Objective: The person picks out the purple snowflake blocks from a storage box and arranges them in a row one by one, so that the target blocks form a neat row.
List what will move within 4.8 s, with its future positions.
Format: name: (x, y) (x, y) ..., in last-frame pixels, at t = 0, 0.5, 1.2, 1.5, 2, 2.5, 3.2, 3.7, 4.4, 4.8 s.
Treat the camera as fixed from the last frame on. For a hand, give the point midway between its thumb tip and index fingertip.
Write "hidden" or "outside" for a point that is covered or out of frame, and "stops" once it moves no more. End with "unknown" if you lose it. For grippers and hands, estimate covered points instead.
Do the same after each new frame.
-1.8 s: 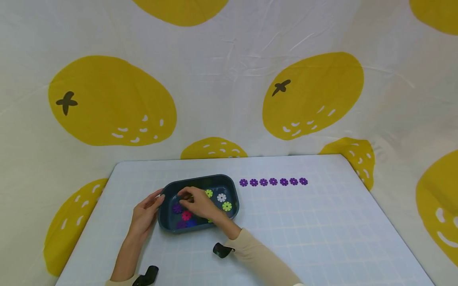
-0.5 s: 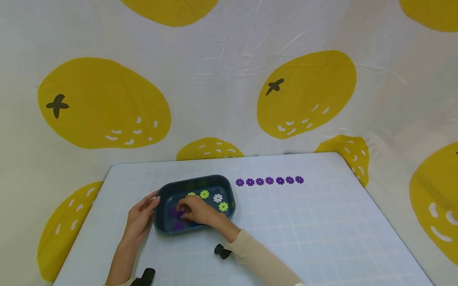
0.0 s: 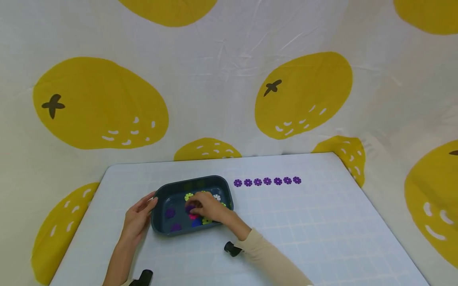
purple snowflake block: (189, 209) (202, 199) (216, 191) (224, 188) (242, 182) (264, 176) (289, 174) (301, 175) (306, 178) (306, 179)
right hand: (186, 211) (198, 202) (215, 192) (224, 187) (241, 180) (265, 176) (291, 173) (305, 173) (309, 176) (310, 177)

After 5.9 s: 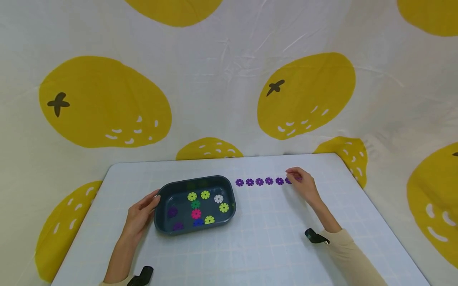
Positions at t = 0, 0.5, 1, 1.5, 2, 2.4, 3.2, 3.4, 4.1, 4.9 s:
purple snowflake block: (178, 226) (178, 226) (178, 226) (178, 226) (178, 226) (178, 226) (178, 226) (178, 226) (176, 225) (184, 209)
right hand: (288, 174) (264, 174) (242, 177) (218, 184) (197, 194) (183, 205) (177, 226) (177, 228) (175, 227) (183, 210)

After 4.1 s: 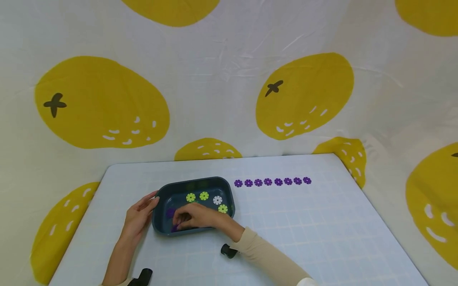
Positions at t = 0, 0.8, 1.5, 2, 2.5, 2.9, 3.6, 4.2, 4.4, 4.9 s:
purple snowflake block: (175, 226) (183, 211) (205, 195) (225, 187) (247, 180) (260, 177) (282, 175) (301, 174) (307, 175) (316, 180)
right hand: (173, 229) (182, 212) (205, 197) (226, 186) (248, 180) (263, 177) (286, 174) (305, 175) (311, 175) (322, 179)

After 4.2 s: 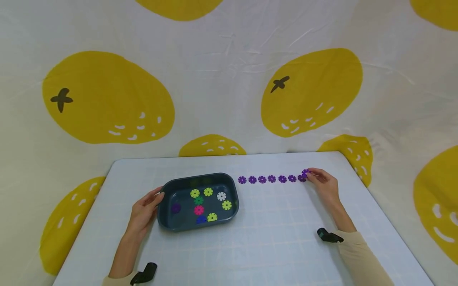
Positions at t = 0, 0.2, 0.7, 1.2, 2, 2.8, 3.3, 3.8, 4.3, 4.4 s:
purple snowflake block: (306, 172) (312, 173) (321, 178) stops
right hand: (310, 173) (315, 173) (326, 177) (327, 175) (326, 174) (304, 171) (285, 172) (264, 173) (239, 174) (234, 175)

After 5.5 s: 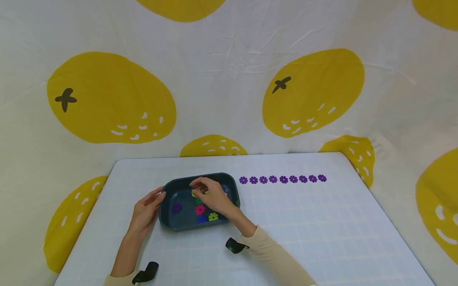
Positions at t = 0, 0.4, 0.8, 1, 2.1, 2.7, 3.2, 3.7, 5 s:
purple snowflake block: (177, 207) (177, 207) (177, 207) (177, 207) (177, 214) (188, 207) (201, 197) (219, 188) (273, 174)
right hand: (189, 191) (178, 201) (176, 207) (175, 210) (172, 217) (184, 210) (199, 201) (216, 189) (275, 175)

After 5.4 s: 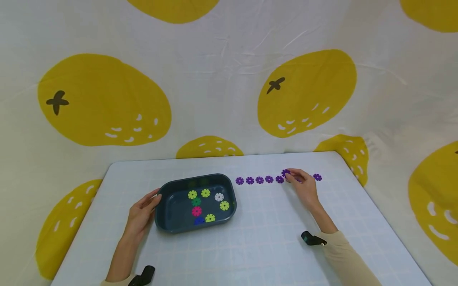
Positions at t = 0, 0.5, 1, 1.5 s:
purple snowflake block: (286, 173) (307, 171) (321, 173) (327, 176)
right hand: (288, 173) (310, 171) (325, 172) (331, 174)

